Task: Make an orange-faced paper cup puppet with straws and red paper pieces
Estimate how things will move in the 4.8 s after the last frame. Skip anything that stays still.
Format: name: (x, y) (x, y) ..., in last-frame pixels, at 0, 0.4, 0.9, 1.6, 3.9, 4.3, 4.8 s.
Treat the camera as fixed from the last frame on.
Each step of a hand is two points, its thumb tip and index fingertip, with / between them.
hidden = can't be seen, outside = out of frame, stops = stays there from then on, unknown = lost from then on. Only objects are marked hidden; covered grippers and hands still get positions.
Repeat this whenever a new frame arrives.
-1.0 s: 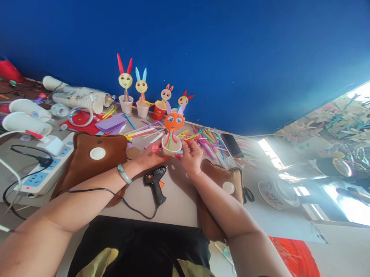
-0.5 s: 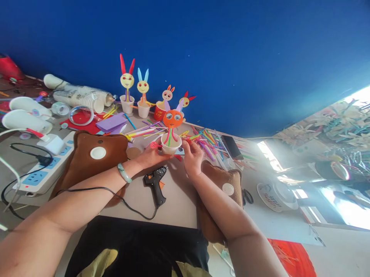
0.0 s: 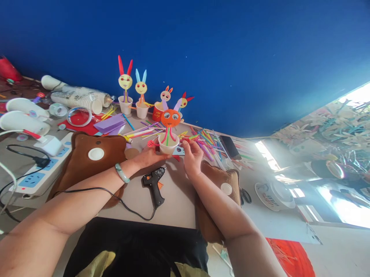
orange-faced paper cup puppet: (169, 132) (170, 133) (161, 125) (159, 124) hidden (158, 123) (172, 131)
left hand: (172, 156)/(170, 149) (172, 157)/(171, 151) (169, 148)/(168, 142) (166, 146)/(163, 142) unknown
right hand: (184, 140)/(181, 142) (185, 140)/(183, 145) (185, 140)/(179, 138) (182, 141)/(178, 146) outside (153, 171)/(152, 172) (162, 155)/(170, 146)

